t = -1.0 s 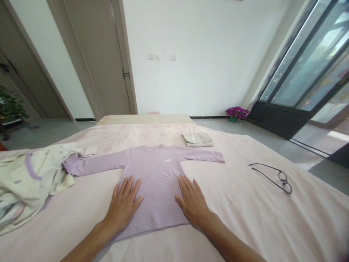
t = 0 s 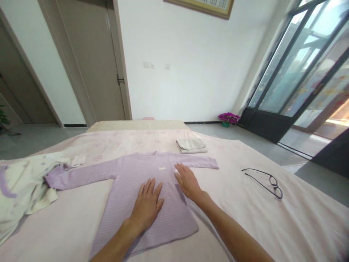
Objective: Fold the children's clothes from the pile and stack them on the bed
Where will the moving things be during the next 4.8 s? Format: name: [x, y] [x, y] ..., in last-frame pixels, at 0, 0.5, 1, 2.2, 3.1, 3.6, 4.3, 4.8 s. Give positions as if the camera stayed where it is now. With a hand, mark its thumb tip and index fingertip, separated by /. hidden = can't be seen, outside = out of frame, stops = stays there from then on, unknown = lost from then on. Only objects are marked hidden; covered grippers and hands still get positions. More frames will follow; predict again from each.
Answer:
left hand: [161, 199]/[162, 184] [161, 199]/[162, 185] [160, 198]/[162, 185] [161, 198]/[162, 184] [115, 178]/[109, 170] [130, 168]/[127, 161] [109, 164]/[106, 159] [133, 165]/[129, 158]
right hand: [176, 174]/[175, 167] [185, 163]/[186, 156] [197, 160]/[199, 155] [166, 161]/[170, 155] stops

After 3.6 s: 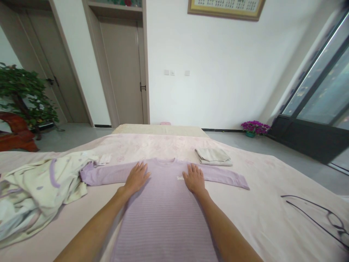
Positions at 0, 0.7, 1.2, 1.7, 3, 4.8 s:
left hand: [149, 173]/[146, 166] [130, 167]/[128, 161] [152, 171]/[148, 163] [155, 173]/[152, 166] [155, 173]/[152, 166] outside/[163, 245]
right hand: [185, 173]/[189, 165] [185, 173]/[189, 165] [185, 173]/[189, 165] [181, 175]/[179, 164] [169, 191]/[170, 178] outside

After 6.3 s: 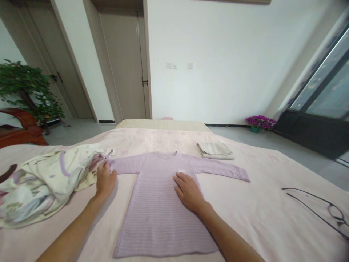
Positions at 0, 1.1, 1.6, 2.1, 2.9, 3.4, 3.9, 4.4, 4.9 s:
lilac long-sleeved child's shirt: [165, 194] [168, 195] [168, 197] [169, 197] [177, 194] stops
left hand: [114, 169]/[111, 160] [155, 203]/[165, 191] [128, 215]/[128, 206] [137, 209]/[137, 191] [154, 171]/[157, 171] [156, 161]/[156, 167] [158, 159]/[158, 159] [154, 159]/[152, 158] [155, 158]/[151, 157]
right hand: [177, 187]/[174, 178] [159, 172]/[157, 176] unknown

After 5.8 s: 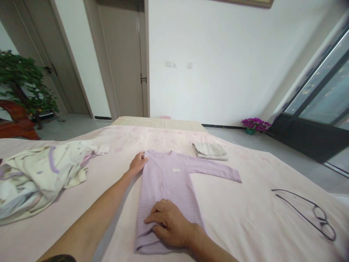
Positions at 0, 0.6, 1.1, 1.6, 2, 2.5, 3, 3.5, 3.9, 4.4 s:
left hand: [147, 158]/[145, 153] [136, 201]/[141, 189] [143, 231]/[150, 217] [139, 203]/[143, 200] [142, 203]/[145, 199] [143, 206]/[146, 201] [142, 218]/[146, 212] [145, 229]/[145, 225] [148, 229]/[148, 227] [135, 175]/[137, 171]
right hand: [154, 229]/[145, 223] [162, 214]/[153, 210] [159, 220]/[157, 217] [164, 215]/[164, 212] [151, 231]/[153, 207] [143, 234]/[141, 226] outside/[132, 259] [156, 194]/[150, 188] [147, 177]/[151, 164] [146, 191]/[150, 174]

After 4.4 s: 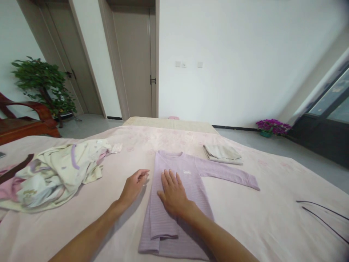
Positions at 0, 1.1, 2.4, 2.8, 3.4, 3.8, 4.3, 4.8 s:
left hand: [147, 175]/[149, 172] [158, 156]/[158, 151] [160, 154]/[158, 152] unknown
right hand: [158, 193]/[161, 175] [173, 192]/[170, 184] [170, 217]/[161, 214] [161, 229]/[155, 227] [164, 206]/[159, 205] [168, 200]/[167, 199] [170, 199]/[168, 197] [170, 198]/[168, 196]

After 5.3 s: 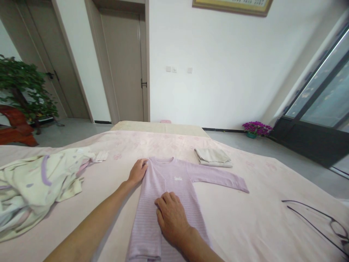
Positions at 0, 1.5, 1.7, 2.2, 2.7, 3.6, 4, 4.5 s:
left hand: [146, 165]/[148, 161] [143, 177]/[145, 170] [144, 175]/[144, 174] [148, 174]/[146, 177] [144, 175]/[143, 170] [149, 174]/[146, 166] stops

